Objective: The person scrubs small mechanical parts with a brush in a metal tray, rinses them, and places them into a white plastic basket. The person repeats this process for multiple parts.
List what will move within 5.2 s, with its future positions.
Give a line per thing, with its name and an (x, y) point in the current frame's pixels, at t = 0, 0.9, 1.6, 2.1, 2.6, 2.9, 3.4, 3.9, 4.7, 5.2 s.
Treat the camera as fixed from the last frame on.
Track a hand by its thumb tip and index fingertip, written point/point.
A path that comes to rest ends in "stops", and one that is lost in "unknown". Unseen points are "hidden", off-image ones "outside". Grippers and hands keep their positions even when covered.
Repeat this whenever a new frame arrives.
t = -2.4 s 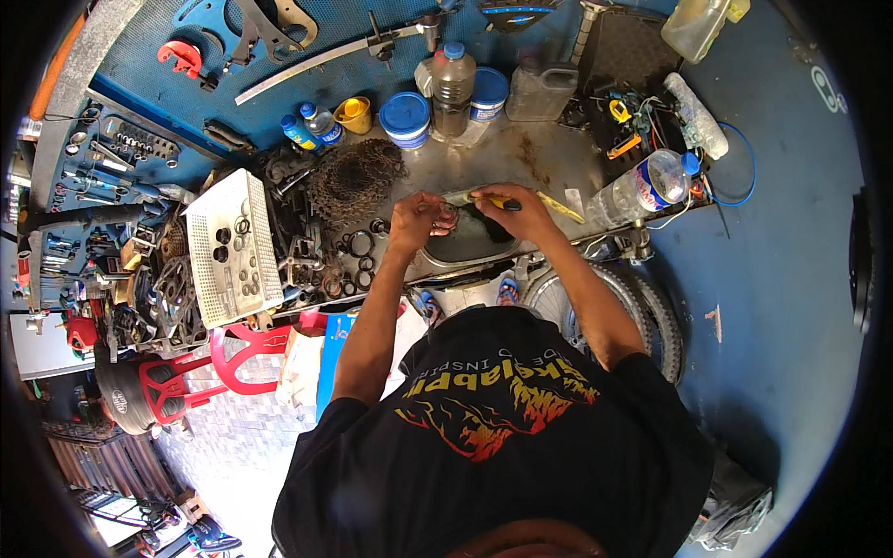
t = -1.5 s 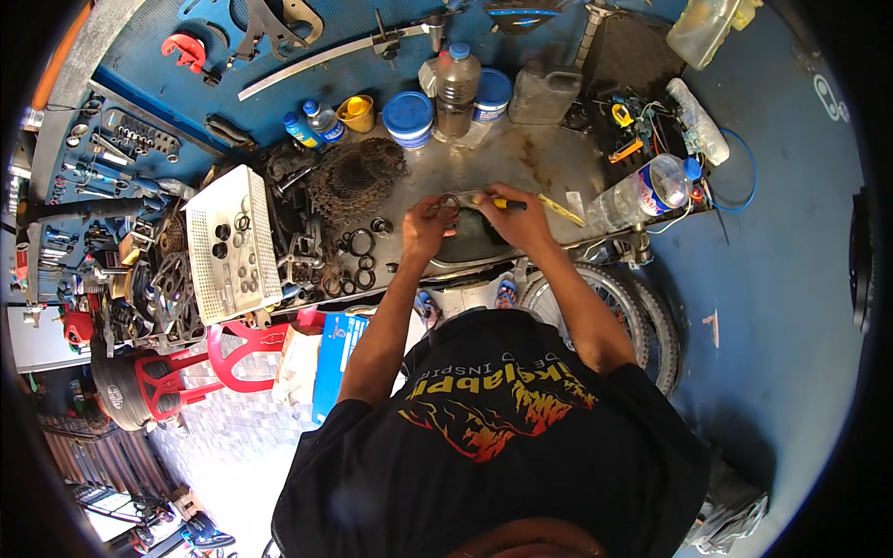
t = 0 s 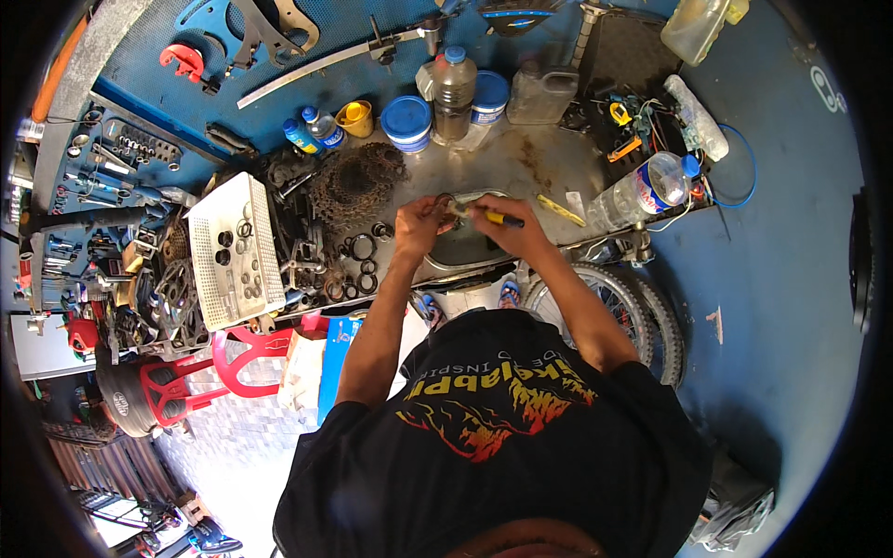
brush with yellow and black handle: (493, 216) (559, 229) (562, 231) (547, 233) (542, 226) (539, 222) (537, 235) (517, 229) (501, 230) (525, 231)
small metal bearing ring: (448, 205) hidden hidden hidden (229, 220) stops
left hand: (441, 204)/(448, 200) (481, 194)/(479, 183) (464, 215)/(462, 210) (240, 217)/(233, 217) (274, 190)/(277, 180) (484, 250)/(485, 225) (451, 252)/(460, 237) (450, 222)/(454, 208) (451, 212)/(447, 209) (454, 214)/(457, 205)
right hand: (473, 218)/(475, 210) (540, 221)/(539, 216) (541, 226)/(542, 223) (528, 230)/(529, 224) (523, 224)/(524, 219) (520, 221)/(522, 213) (521, 234)/(524, 224) (504, 232)/(509, 222) (484, 230)/(482, 215) (512, 232)/(516, 221)

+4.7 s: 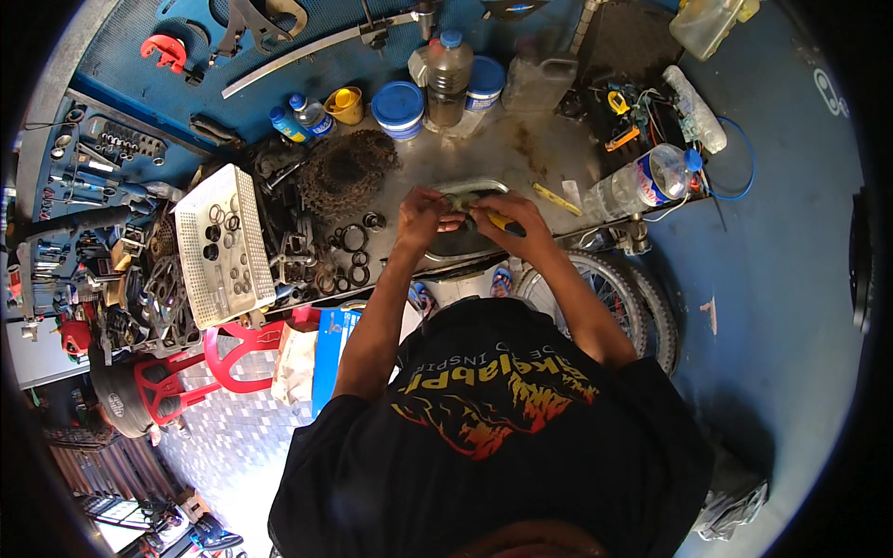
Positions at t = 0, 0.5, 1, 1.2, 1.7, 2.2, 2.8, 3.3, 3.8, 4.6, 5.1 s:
brush with yellow and black handle: (497, 220) (520, 221) (495, 196) (495, 200) (490, 213) (492, 211) (509, 215) (510, 207) (488, 223) (503, 203) (497, 195)
small metal bearing ring: (452, 206) (453, 206) (451, 203) (449, 201) (445, 200) (453, 209) (464, 211) (456, 211) (445, 208) (452, 217) (462, 191)
left hand: (444, 201)/(440, 198) (447, 203)/(450, 193) (447, 208)/(447, 192) (443, 202)/(443, 192) (438, 199)/(442, 189) (446, 207)/(450, 202) (454, 205)/(462, 197) (451, 211)/(447, 191) (435, 204)/(435, 193) (444, 208)/(449, 202) (454, 198)/(455, 191)
right hand: (479, 220)/(477, 205) (508, 222)/(511, 211) (476, 192)/(477, 187) (466, 195)/(470, 193) (473, 209)/(474, 196) (473, 212)/(473, 200) (497, 216)/(500, 204) (482, 205)/(482, 205) (466, 225)/(464, 214) (485, 206)/(482, 197) (471, 194)/(470, 197)

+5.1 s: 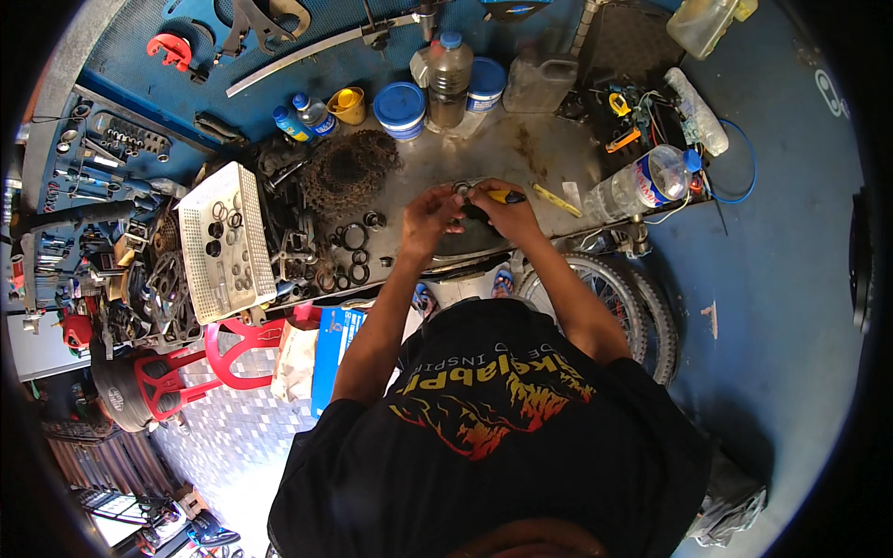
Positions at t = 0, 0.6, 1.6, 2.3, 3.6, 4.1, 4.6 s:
brush with yellow and black handle: (497, 195) (503, 203) (495, 213) (508, 199) (556, 222) (525, 228) (524, 222)
small metal bearing ring: (462, 191) (448, 206) (443, 204) (442, 199) hidden (229, 205) hidden
left hand: (453, 198)/(455, 191) (444, 207)/(446, 200) (438, 202)/(441, 194) (436, 198)/(440, 190) (443, 208)/(442, 202) (229, 203)/(226, 204) (225, 181)/(228, 175)
right hand: (471, 194)/(470, 197) (480, 206)/(487, 203) (470, 211)/(471, 204) (482, 185)/(479, 195) (536, 212)/(541, 214) (503, 221)/(511, 220) (505, 220)/(513, 212)

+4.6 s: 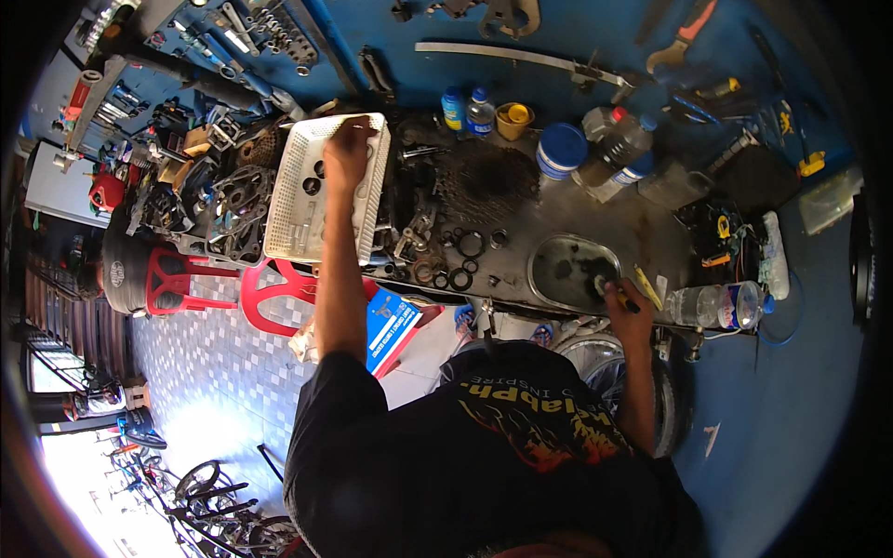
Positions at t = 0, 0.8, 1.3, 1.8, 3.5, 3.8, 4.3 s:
brush with yellow and black handle: (621, 297) (622, 297) (604, 289) (603, 272) (601, 298) (605, 274) (607, 273)
left hand: (365, 127)/(369, 123) (531, 281)/(545, 266) (542, 260)/(542, 258) (566, 255)/(567, 234) (561, 254)/(561, 247) (562, 250)/(565, 238) (564, 242)/(569, 234)
right hand: (607, 288)/(614, 284) (613, 290)/(618, 288) (593, 290)/(601, 283) (595, 256)/(591, 254) (595, 287)/(602, 277) (598, 254)/(594, 256) (595, 257)/(594, 258)

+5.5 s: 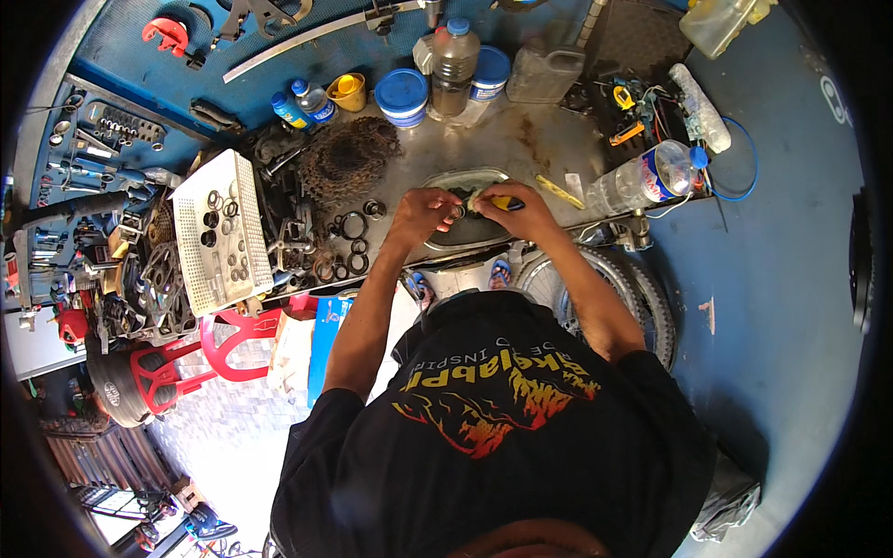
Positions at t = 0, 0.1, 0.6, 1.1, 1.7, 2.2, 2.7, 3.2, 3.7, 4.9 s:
brush with yellow and black handle: (498, 202) (493, 200) (495, 199) (514, 192) (495, 212) (499, 212) (496, 199) (493, 203) (515, 197) (521, 209)
small metal ring: (458, 211) (460, 210) (459, 192) (447, 209) (447, 201) (453, 200) stops
left hand: (450, 208)/(457, 203) (454, 208)/(461, 202) (456, 197)/(457, 196) (449, 203)/(452, 205) (445, 196)/(446, 201) (449, 201)/(452, 204) (459, 203)/(463, 204) (458, 194)/(461, 201) (450, 194)/(453, 204) (452, 186)/(454, 192)
right hand: (480, 205)/(482, 197) (467, 208)/(469, 207) (463, 199)/(466, 202) (484, 185)/(479, 186) (470, 207)/(469, 198) (480, 209)/(475, 197) (470, 198)/(473, 198) (472, 204)/(475, 198) (490, 190)/(494, 190) (502, 203)/(502, 203)

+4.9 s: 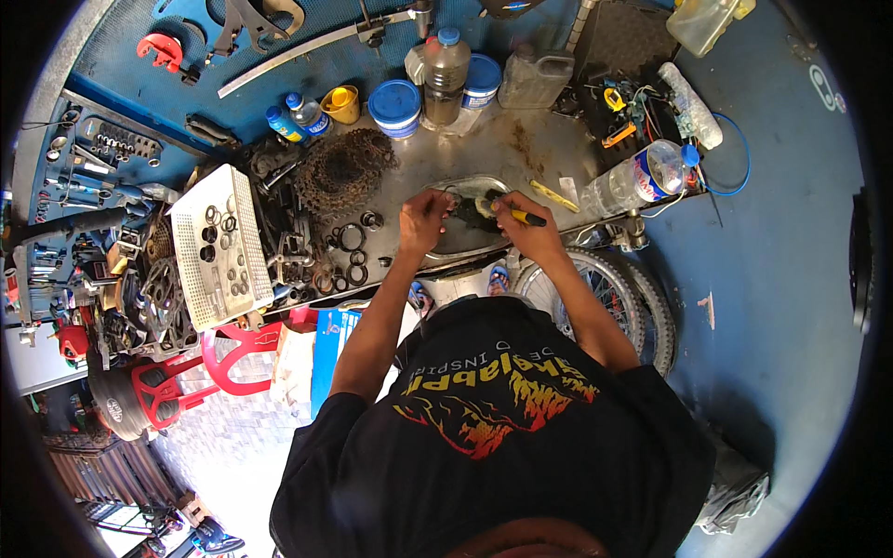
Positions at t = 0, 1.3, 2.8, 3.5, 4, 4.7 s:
brush with yellow and black handle: (516, 215) (517, 232) (520, 220) (506, 220) (497, 202) (504, 222)
left hand: (448, 194)/(450, 201) (258, 189)/(256, 194) (442, 238)/(450, 224) (443, 212)/(444, 206) (436, 202)/(439, 185) (445, 210)/(453, 201)
right hand: (497, 209)/(498, 209) (498, 225)/(501, 225) (506, 220)/(510, 209) (500, 227)/(508, 210) (470, 196)/(472, 194) (497, 226)/(501, 213)

